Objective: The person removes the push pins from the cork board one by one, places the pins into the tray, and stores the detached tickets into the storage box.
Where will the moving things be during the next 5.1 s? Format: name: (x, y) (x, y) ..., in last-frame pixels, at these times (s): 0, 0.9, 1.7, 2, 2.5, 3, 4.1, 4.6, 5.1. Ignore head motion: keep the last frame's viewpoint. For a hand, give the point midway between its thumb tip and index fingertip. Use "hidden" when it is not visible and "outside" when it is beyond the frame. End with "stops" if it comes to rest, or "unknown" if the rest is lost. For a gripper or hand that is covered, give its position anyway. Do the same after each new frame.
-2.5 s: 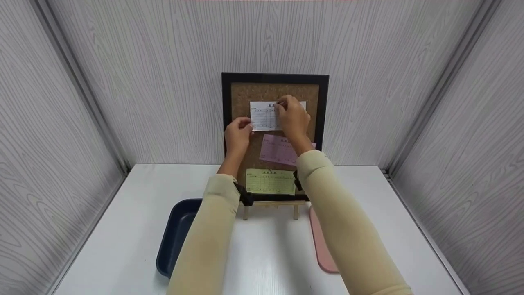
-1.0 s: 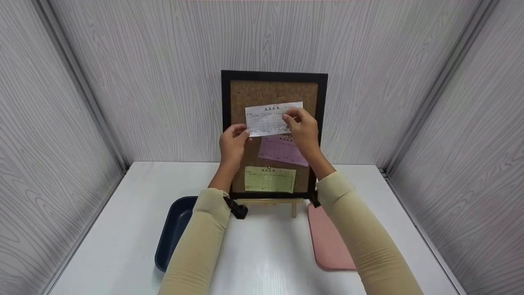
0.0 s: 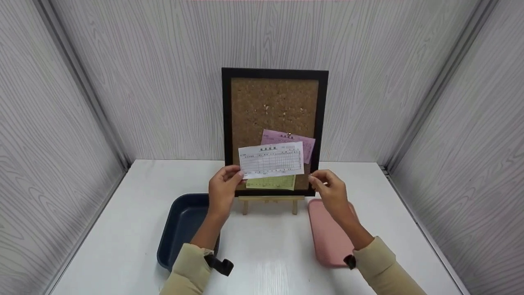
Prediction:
white paper ticket: (271, 161) (222, 190) (193, 213) (189, 217) (193, 224) (193, 233) (198, 234) stops
left hand: (239, 167) (194, 202) (166, 227) (165, 229) (174, 230) (175, 230) (231, 182) (247, 160) (255, 144)
right hand: (308, 173) (327, 211) (331, 231) (331, 233) (334, 233) (333, 227) (311, 180) (300, 160) (293, 143)

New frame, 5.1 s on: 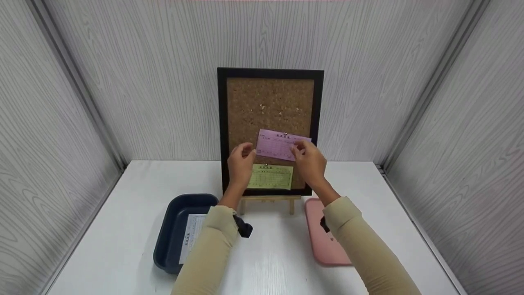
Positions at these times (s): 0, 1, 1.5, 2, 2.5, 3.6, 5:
pink paper ticket: (283, 146) (282, 146) (282, 146) (282, 146) (282, 146) (282, 146) (251, 156)
left hand: (251, 144) (257, 139) (258, 138) (256, 140) (256, 138) (256, 138) (222, 157)
right hand: (289, 142) (282, 133) (282, 132) (282, 131) (282, 130) (281, 131) (304, 169)

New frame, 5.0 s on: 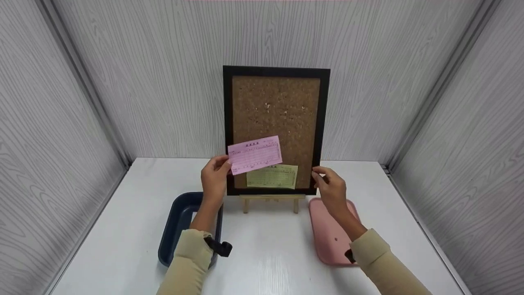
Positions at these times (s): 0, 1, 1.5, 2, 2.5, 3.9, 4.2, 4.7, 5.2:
pink paper ticket: (255, 155) (208, 202) (195, 216) (195, 218) (189, 220) (194, 236) stops
small metal push pin: hidden (340, 220) (340, 238) (340, 239) (339, 240) hidden hidden hidden hidden
left hand: (227, 155) (179, 209) (168, 221) (166, 226) (162, 227) (230, 186) (235, 178) (242, 173) (245, 173)
right hand: (309, 169) (336, 215) (337, 233) (336, 235) (337, 237) (302, 191) (291, 184) (281, 175) (274, 165)

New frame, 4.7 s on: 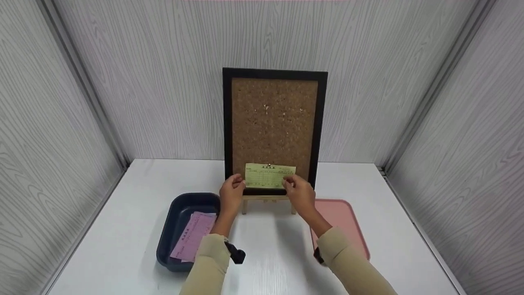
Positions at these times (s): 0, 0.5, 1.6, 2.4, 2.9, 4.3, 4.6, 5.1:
right hand: (279, 176) (273, 165) (265, 162) (264, 162) (265, 162) (264, 163) (264, 165) (271, 171)

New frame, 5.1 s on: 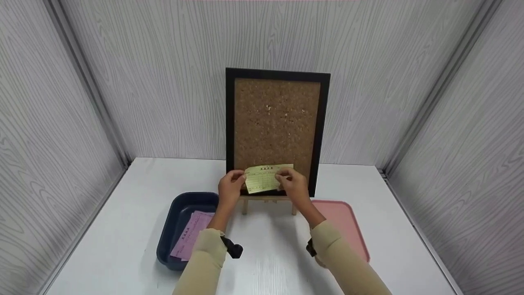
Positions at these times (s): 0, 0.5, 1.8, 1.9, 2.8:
yellow-green paper ticket: (269, 179) (267, 182) (219, 211) (213, 212) (190, 219)
small metal push pin: hidden hidden (338, 218) (339, 221) (340, 235)
left hand: (242, 170) (239, 176) (190, 210) (183, 211) (169, 220)
right hand: (272, 171) (283, 181) (334, 213) (335, 216) (336, 229)

